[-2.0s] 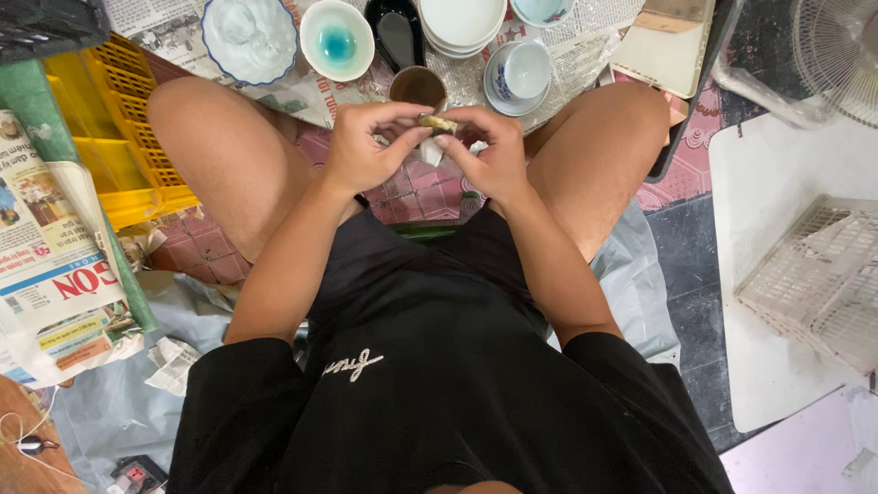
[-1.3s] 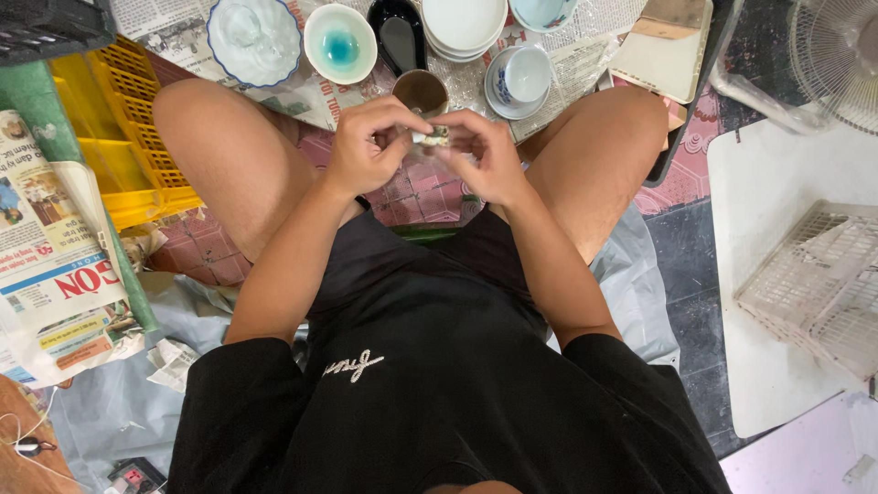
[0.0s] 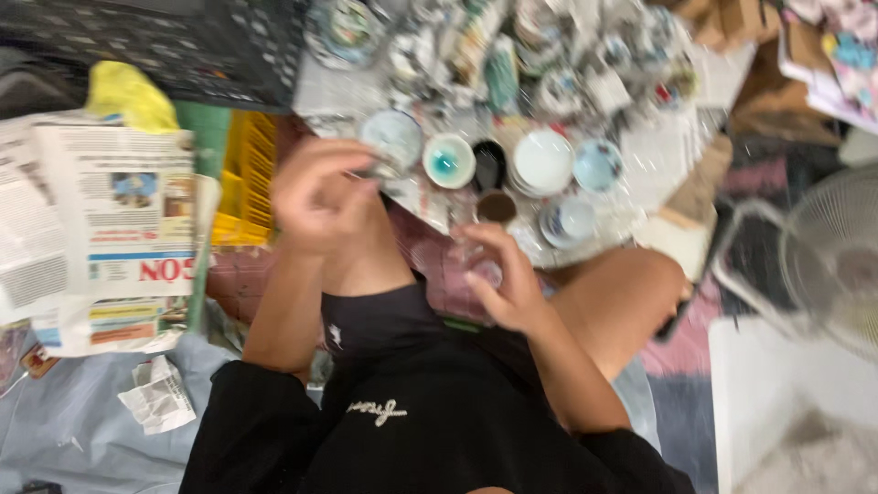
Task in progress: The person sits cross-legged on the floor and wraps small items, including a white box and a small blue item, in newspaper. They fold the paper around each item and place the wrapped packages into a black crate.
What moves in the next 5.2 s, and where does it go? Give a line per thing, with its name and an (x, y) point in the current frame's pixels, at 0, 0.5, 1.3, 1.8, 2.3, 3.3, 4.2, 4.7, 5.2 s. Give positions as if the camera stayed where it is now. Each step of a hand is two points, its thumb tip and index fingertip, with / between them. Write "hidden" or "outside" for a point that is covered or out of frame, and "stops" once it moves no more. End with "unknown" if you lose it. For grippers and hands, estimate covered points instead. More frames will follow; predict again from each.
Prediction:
newspaper wrapping sheet with red masthead: (605, 91) (605, 91) (605, 91) (605, 91) (605, 91) (599, 116) (551, 208) (563, 195) (535, 209)
left hand: (370, 177)/(358, 160) (269, 38)/(250, 7) (548, 358)/(621, 384) (637, 342)/(675, 348) (500, 172)/(523, 148) (509, 193)/(529, 164) (504, 230)/(531, 204) (503, 246)/(513, 235) (519, 225)/(515, 180)
right hand: (466, 274)/(468, 229) (456, 280)/(446, 249) (508, 270)/(504, 243) (512, 258)/(509, 227) (583, 146)/(588, 125) (582, 150)/(628, 98) (523, 234)/(554, 170) (574, 201)/(557, 153) (539, 205)/(533, 157)

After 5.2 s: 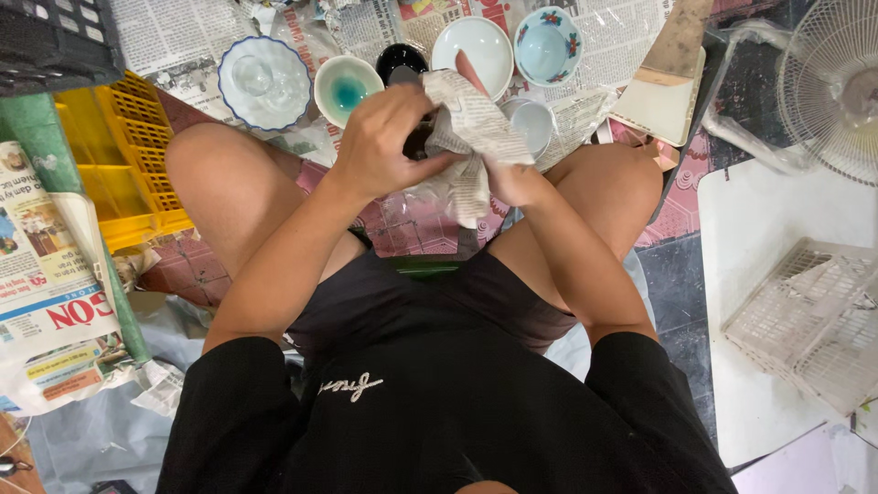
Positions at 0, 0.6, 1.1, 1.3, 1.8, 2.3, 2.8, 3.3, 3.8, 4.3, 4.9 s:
newspaper wrapping sheet with red masthead: (469, 133) (456, 114) (460, 117) (454, 116) (453, 119) (474, 122) (478, 117) (510, 90) (482, 112) (470, 119) (464, 114)
small blue and white diamond-shaped ceramic dish: hidden hidden hidden hidden hidden (406, 116) (397, 101) (330, 75) (364, 115) hidden hidden
left hand: (461, 152)/(440, 98) (440, 150)/(443, 88) (409, 109)/(424, 61) (431, 117)/(419, 60) (420, 111)/(411, 61) (394, 91)/(421, 68) (367, 68)/(417, 62) (338, 56)/(350, 51) (355, 119)/(350, 106) (348, 111)/(343, 106) (359, 115)/(345, 98)
right hand: (476, 125)/(464, 57) (463, 116)/(475, 71) (488, 106)/(492, 64) (495, 105)/(495, 62) (490, 108)/(492, 68) (502, 110)/(508, 68) (531, 85)/(522, 65) (594, 70)/(608, 36) (579, 77)/(568, 54) (545, 82)/(546, 64) (537, 74)/(539, 54)

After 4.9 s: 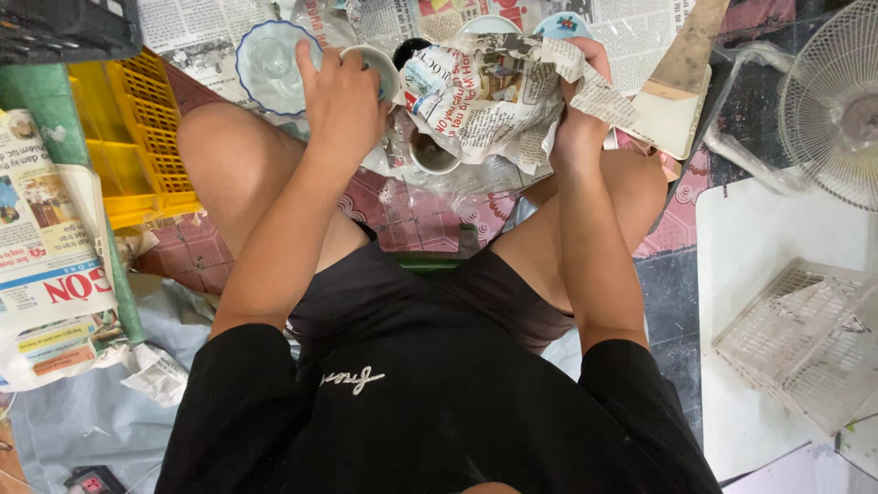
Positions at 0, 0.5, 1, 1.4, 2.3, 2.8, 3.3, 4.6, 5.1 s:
newspaper wrapping sheet with red masthead: (494, 99) (506, 56) (466, 118) (458, 173) (456, 177) (462, 143) (455, 169) (461, 198) (454, 189)
left hand: (382, 102)/(370, 83) (388, 56)/(419, 35) (432, 134)/(427, 112) (411, 133)/(409, 118) (409, 120)/(413, 114) (430, 149)/(429, 122) (420, 146)/(420, 130) (442, 195)/(442, 179) (442, 169)/(439, 161)
right hand: (563, 70)/(566, 51) (541, 86)/(544, 59) (521, 171)/(553, 85) (528, 141)/(525, 135) (537, 123)/(538, 117) (514, 138)/(517, 123) (507, 155)/(512, 131) (492, 184)/(517, 115) (491, 170)/(498, 151)

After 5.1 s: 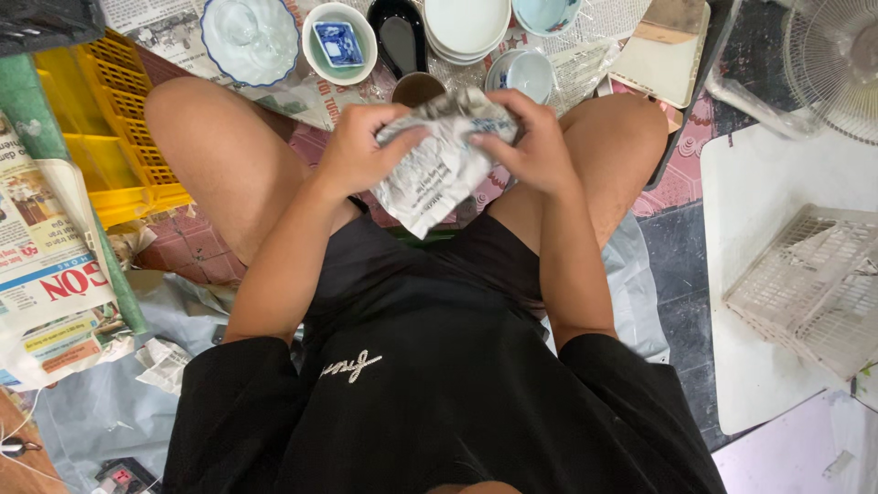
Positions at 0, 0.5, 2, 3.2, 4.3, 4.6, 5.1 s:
newspaper wrapping sheet with red masthead: (439, 158) (444, 140) (451, 142) (443, 117) (439, 113) (436, 147) (431, 155)
left hand: (424, 137)/(421, 129) (428, 143)/(424, 131) (377, 119)/(401, 131) (423, 132)/(423, 118) (411, 129)/(418, 105) (394, 131)/(413, 128) (411, 141)/(426, 111)
right hand: (477, 134)/(483, 113) (485, 118)/(505, 63) (508, 123)/(483, 130) (451, 141)/(502, 53) (462, 126)/(460, 103) (487, 136)/(458, 118) (469, 135)/(445, 131)

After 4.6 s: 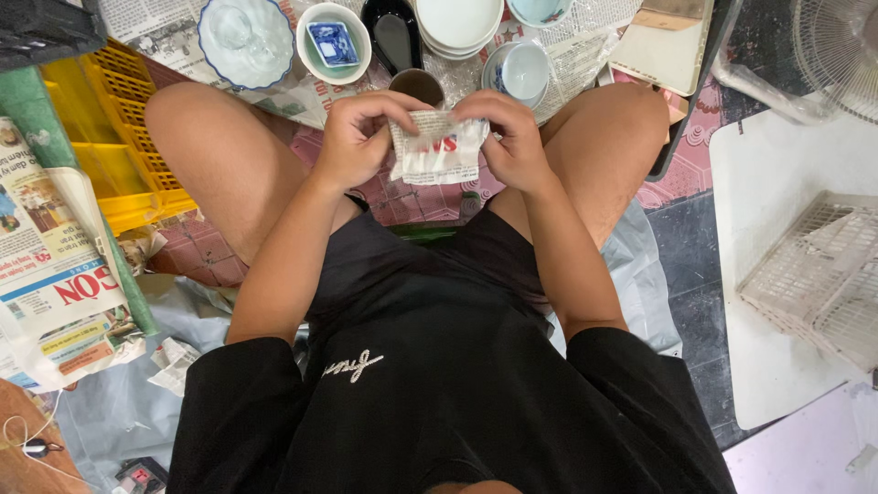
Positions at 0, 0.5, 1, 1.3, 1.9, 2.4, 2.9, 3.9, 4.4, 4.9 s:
newspaper wrapping sheet with red masthead: (438, 147) (432, 155) (433, 138) (444, 120) (440, 123) (434, 137) (439, 124) (443, 118) (442, 135) (441, 114)
left hand: (395, 131)/(414, 128) (411, 142)/(426, 111) (430, 143)/(426, 103) (424, 127)/(420, 108) (420, 126)/(428, 109) (405, 136)/(412, 139) (421, 128)/(426, 107) (437, 127)/(432, 103) (418, 127)/(435, 128) (435, 127)/(434, 99)
right hand: (490, 134)/(459, 116) (471, 134)/(446, 131) (452, 145)/(448, 101) (461, 114)/(460, 111) (461, 120)/(455, 106) (476, 156)/(456, 136) (457, 131)/(459, 104) (451, 126)/(451, 106) (467, 125)/(452, 105) (449, 127)/(447, 104)

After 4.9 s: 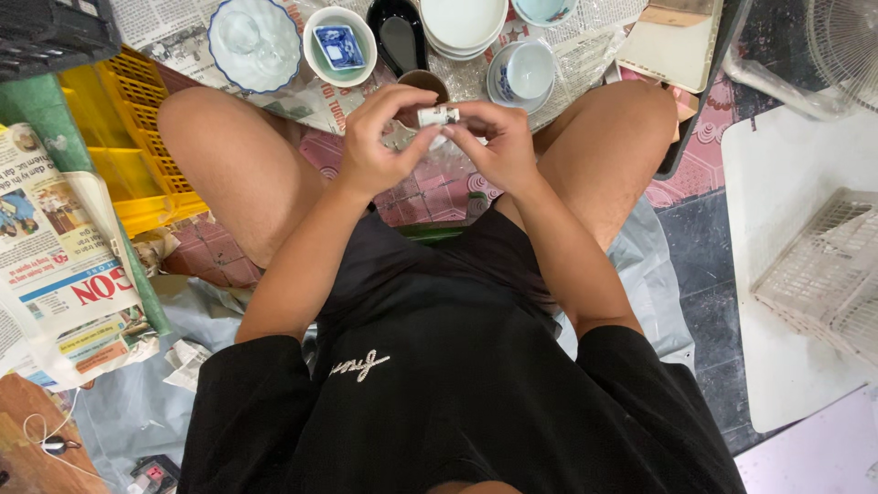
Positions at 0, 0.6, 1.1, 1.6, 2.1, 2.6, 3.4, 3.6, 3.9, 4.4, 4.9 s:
newspaper wrapping sheet with red masthead: (438, 117) (439, 119) (435, 131) (430, 132) (185, 66) outside hidden hidden hidden hidden hidden
crumpled newspaper-wrapped bundle: hidden hidden hidden hidden outside outside outside outside outside (400, 132) (404, 124)
left hand: (432, 129)/(430, 102) (430, 134)/(438, 110) (414, 128)/(438, 127) (421, 142)/(425, 119) (180, 87)/(146, 67) outside outside outside outside (395, 167)/(394, 63) (396, 156)/(384, 79)
right hand: (447, 129)/(444, 107) (448, 134)/(449, 124) (441, 140)/(438, 113) (444, 135)/(446, 124) (387, 182)/(369, 123) (369, 176)/(347, 117) (390, 122)/(371, 81) (392, 132)/(375, 90) (401, 132)/(387, 95) (418, 163)/(425, 97) (401, 163)/(411, 130)

